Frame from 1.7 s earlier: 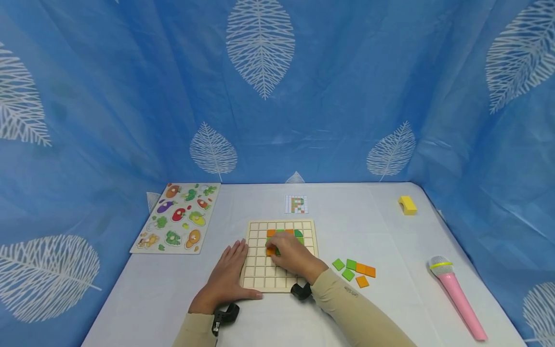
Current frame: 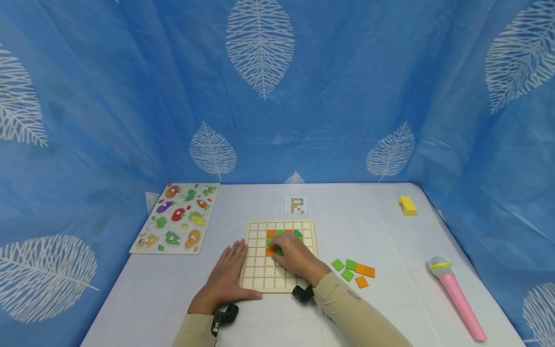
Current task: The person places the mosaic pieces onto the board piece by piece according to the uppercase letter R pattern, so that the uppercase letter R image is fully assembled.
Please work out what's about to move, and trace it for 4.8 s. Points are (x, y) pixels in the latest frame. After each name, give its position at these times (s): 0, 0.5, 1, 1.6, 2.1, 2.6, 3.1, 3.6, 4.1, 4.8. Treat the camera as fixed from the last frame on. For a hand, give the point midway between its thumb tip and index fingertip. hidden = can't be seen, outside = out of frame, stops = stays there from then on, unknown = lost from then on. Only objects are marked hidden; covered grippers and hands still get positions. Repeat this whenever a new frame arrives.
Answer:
right hand: (271, 253) (272, 253) (272, 252) (275, 249) (279, 246) (301, 245) (339, 247) (342, 251) (344, 255) (341, 257)

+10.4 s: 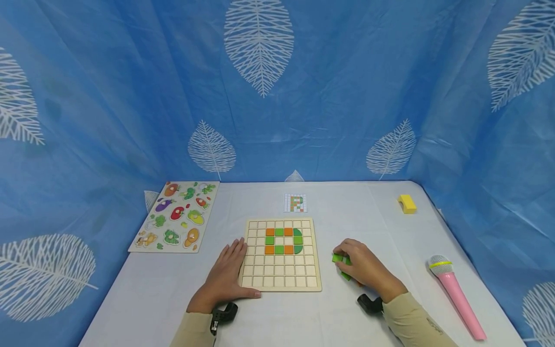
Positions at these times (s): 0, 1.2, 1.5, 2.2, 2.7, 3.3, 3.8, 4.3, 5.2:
green square tile: (336, 258) (330, 257) (326, 257) (313, 257) (291, 256) (267, 258) stops
right hand: (336, 260) (329, 259) (325, 259) (312, 258) (290, 258) (266, 260) stops

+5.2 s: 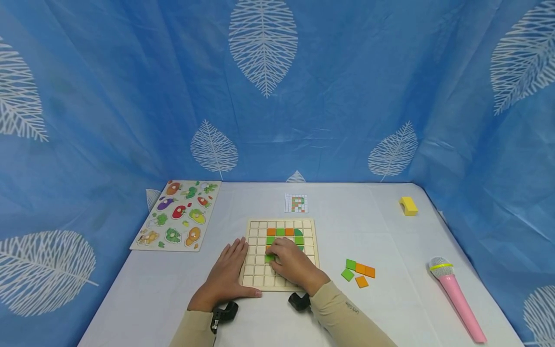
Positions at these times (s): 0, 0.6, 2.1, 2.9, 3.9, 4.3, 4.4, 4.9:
right hand: (268, 260) (269, 260) (272, 261) (333, 251) (358, 261) (358, 265) stops

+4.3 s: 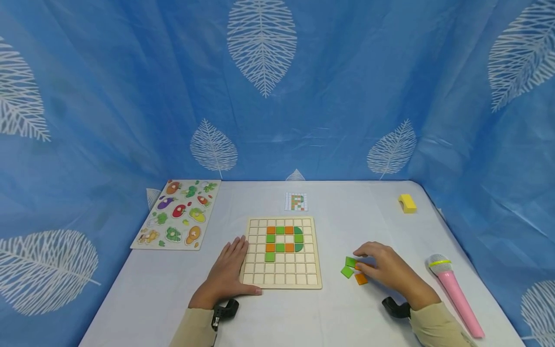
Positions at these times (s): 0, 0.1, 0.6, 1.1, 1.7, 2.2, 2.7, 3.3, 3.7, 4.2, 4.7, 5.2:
right hand: (357, 263) (357, 263) (358, 265) (359, 268) (358, 271) (358, 273) (358, 275) (358, 277) (358, 278) (360, 280) stops

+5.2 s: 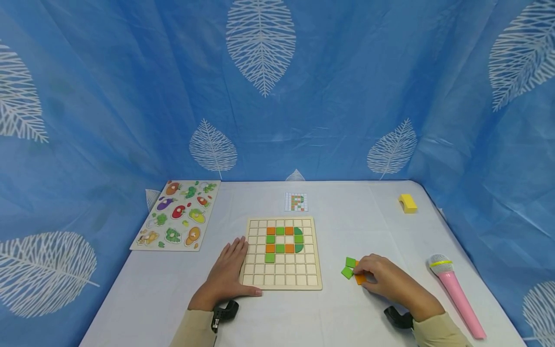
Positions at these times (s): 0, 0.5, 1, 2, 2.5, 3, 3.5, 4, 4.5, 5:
orange square tile: (360, 279) (360, 279) (359, 279) (357, 275) (325, 272) (273, 272) (269, 269) stops
right hand: (359, 283) (359, 283) (358, 282) (356, 278) (323, 273) (273, 273) (266, 269) (269, 270) (274, 269) (323, 256)

